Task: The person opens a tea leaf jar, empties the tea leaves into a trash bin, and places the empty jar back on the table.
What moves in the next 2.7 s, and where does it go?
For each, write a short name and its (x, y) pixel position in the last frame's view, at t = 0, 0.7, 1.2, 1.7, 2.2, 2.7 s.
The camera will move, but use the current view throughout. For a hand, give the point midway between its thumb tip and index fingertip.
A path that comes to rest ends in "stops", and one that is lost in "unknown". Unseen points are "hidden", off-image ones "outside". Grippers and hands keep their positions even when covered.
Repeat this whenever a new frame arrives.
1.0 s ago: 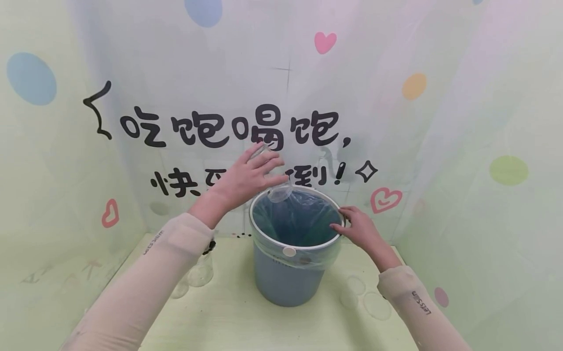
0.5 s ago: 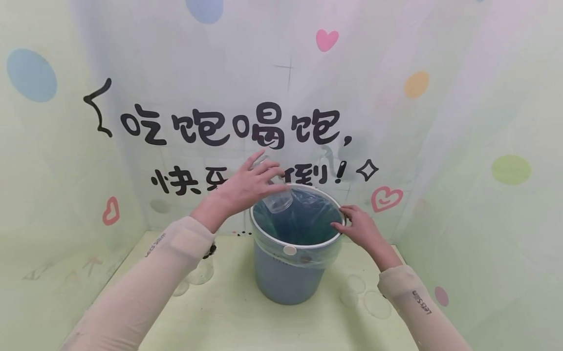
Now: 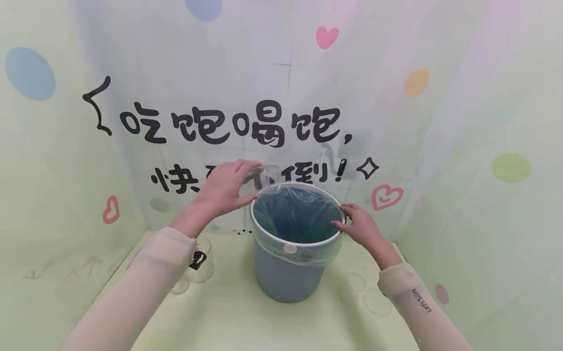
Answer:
clear plastic jar: (259, 181) (224, 200) (205, 234) (197, 264) (201, 285) (198, 287)
left hand: (251, 180) (215, 199) (199, 231) (190, 260) (193, 285) (190, 285)

